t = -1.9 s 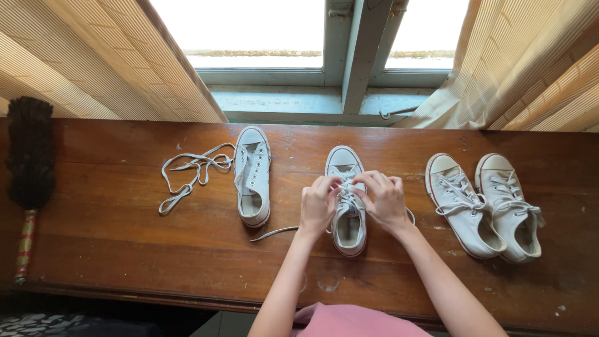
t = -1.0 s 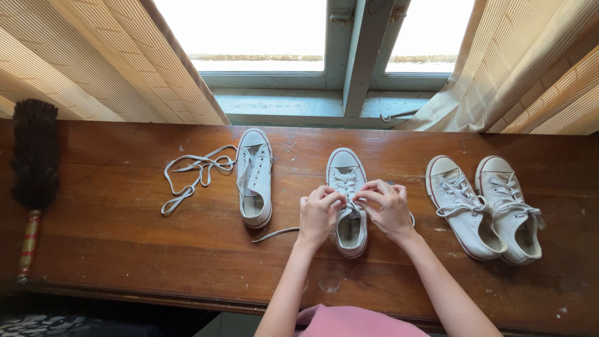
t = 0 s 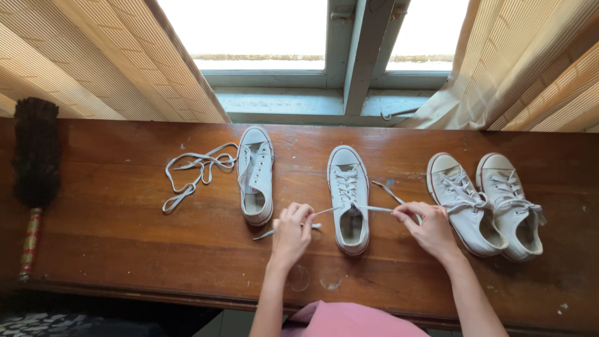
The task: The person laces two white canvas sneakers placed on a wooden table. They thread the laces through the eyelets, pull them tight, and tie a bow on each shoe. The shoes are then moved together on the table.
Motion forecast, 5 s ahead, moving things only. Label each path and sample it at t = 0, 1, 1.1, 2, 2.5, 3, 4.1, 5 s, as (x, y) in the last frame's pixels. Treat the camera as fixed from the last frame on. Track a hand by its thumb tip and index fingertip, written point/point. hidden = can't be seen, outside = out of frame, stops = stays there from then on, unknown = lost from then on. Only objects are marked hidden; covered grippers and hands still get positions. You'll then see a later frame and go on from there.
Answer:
left hand: (316, 215)/(314, 213) (351, 179)/(356, 173) (346, 180)/(348, 177) (315, 174)/(312, 166) (264, 199)/(243, 188) (340, 203)/(334, 201) (350, 183)/(348, 177) (355, 181)/(352, 190)
right hand: (395, 213)/(395, 208) (350, 183)/(346, 191) (354, 178)/(347, 183) (395, 167)/(385, 172) (424, 199)/(428, 208) (366, 208)/(364, 210) (361, 180)/(355, 181) (359, 201)/(354, 197)

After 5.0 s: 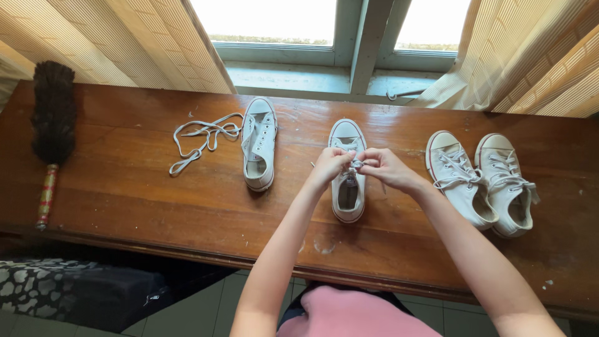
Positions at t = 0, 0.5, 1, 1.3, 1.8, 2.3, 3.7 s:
white canvas sneaker: (347, 171) (347, 171) (347, 171) (347, 171) (347, 171) (347, 171) (405, 166)
white shoelace: (352, 164) (353, 166) (351, 165) (351, 168) (350, 169) (347, 177) (401, 156)
left hand: (354, 154)/(352, 163) (352, 156)/(349, 164) (350, 156)/(350, 162) (351, 157)/(350, 163) (345, 156)/(343, 162) (317, 166)/(314, 168) (273, 189)/(259, 176)
right hand: (356, 169)/(352, 165) (363, 163)/(362, 161) (358, 168)/(356, 164) (358, 173)/(354, 169) (359, 172)/(357, 169) (389, 181)/(389, 179) (408, 174)/(426, 153)

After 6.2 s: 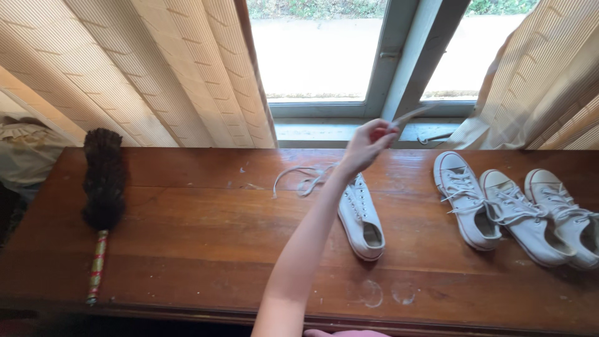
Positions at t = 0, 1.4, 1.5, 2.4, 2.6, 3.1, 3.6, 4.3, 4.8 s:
white shoelace: (320, 175) (375, 177) (376, 178) (360, 176) (361, 175) (365, 157) (370, 170) (348, 169) (350, 172)
left hand: (390, 138)/(391, 132) (363, 189)/(360, 186) (360, 186)/(357, 184) (294, 146)/(298, 149) (271, 123)/(275, 126) (354, 94)/(357, 99) (361, 181)/(355, 175) (345, 199)/(340, 200) (345, 199)/(343, 201)
right hand: outside (369, 183)/(371, 183) (368, 183)/(372, 185) (389, 178)/(389, 183) (388, 178)/(388, 182) (379, 109)/(357, 113) (393, 106)/(385, 116) (358, 183)/(357, 188) (358, 186)/(358, 191)

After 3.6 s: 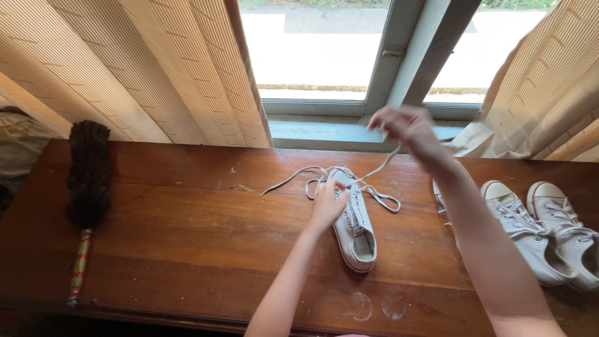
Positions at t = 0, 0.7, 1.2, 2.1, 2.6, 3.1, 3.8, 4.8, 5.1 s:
white shoelace: (356, 182) (336, 177) (338, 179) (337, 181) (331, 190) (324, 193) (333, 188) (328, 197) (327, 196)
left hand: (349, 189)/(343, 183) (332, 207)/(327, 207) (332, 206)/(330, 209) (332, 192)/(329, 194) (253, 190)/(253, 192) (195, 206)/(189, 209) (334, 192)/(331, 191) (273, 201)/(271, 200) (316, 203)/(311, 199)
right hand: (382, 116)/(374, 126) (347, 190)/(346, 195) (347, 193)/(346, 198) (344, 193)/(346, 200) (354, 187)/(357, 192) (364, 197)/(363, 192) (365, 192)/(366, 191) (386, 185)/(385, 186) (379, 182)/(373, 186)

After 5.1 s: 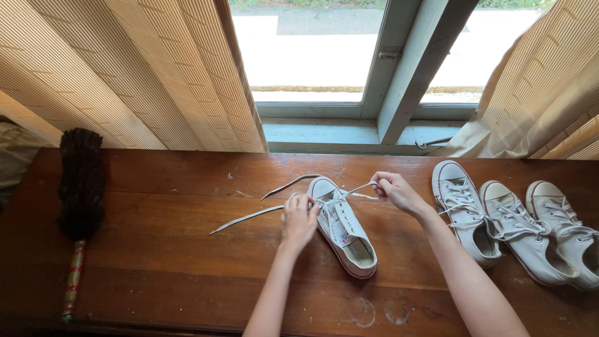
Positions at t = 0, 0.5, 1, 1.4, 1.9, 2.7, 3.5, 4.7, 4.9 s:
white shoelace: (328, 200) (336, 199) (342, 198) (341, 198) (340, 200) (341, 202) (344, 200) (359, 155) (362, 198)
left hand: (316, 208)/(311, 204) (321, 199)/(317, 200) (301, 191)/(313, 194) (304, 176)/(305, 181) (280, 183)/(269, 181) (312, 191)/(321, 193) (316, 5)/(328, 30) outside outside
right hand: (379, 185)/(374, 189) (398, 185)/(401, 184) (419, 180)/(424, 182) (402, 186)/(407, 192) (398, 187)/(401, 192) (381, 178)/(374, 178) (384, 30)/(373, 41) outside outside

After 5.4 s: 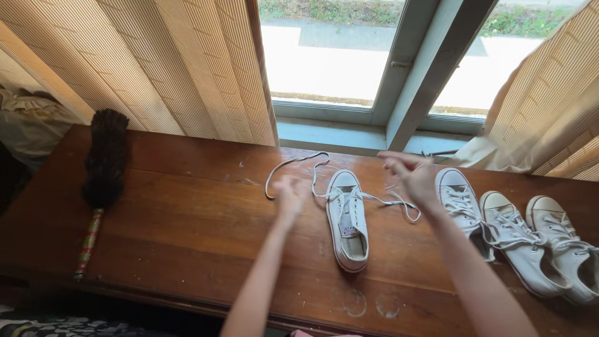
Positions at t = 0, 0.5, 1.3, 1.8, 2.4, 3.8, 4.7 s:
white shoelace: (346, 195) (344, 192) (342, 193) (341, 193) (338, 194) (333, 193) (325, 197)
left hand: (305, 184)/(298, 182) (334, 206)/(334, 192) (334, 210)/(337, 197) (334, 207)/(337, 197) (308, 199)/(308, 200) (332, 196)/(329, 193) (314, 204)/(312, 203)
right hand: (389, 162)/(382, 155) (349, 198)/(347, 194) (346, 196)/(345, 194) (345, 197)/(343, 195) (351, 192)/(350, 194) (349, 190)/(347, 190) (335, 197)/(336, 193)

